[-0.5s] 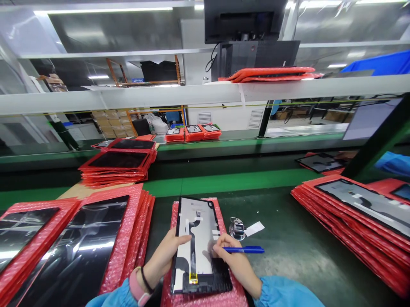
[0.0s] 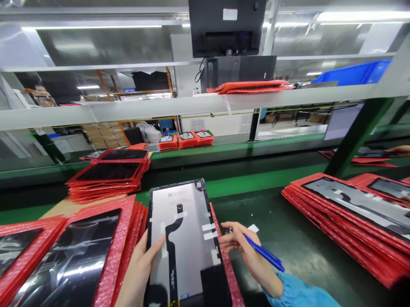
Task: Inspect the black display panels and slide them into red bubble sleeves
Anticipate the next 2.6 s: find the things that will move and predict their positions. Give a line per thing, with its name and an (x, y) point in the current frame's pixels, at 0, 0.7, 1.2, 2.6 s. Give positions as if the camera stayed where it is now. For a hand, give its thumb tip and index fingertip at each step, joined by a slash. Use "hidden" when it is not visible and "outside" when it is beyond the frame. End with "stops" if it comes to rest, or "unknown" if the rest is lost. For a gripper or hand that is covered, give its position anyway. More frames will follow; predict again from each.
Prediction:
black display panel with silver back: (183, 249) (187, 225) (192, 222) (201, 211)
blue pen: (261, 251) (262, 244) (264, 236) (247, 226)
left hand: (166, 232)/(161, 220) (168, 208)/(157, 193) (171, 212)/(162, 196) (206, 262)/(224, 263)
right hand: (235, 225)/(222, 225) (218, 242)/(211, 224) (224, 214)/(222, 214) (228, 219)/(218, 198)

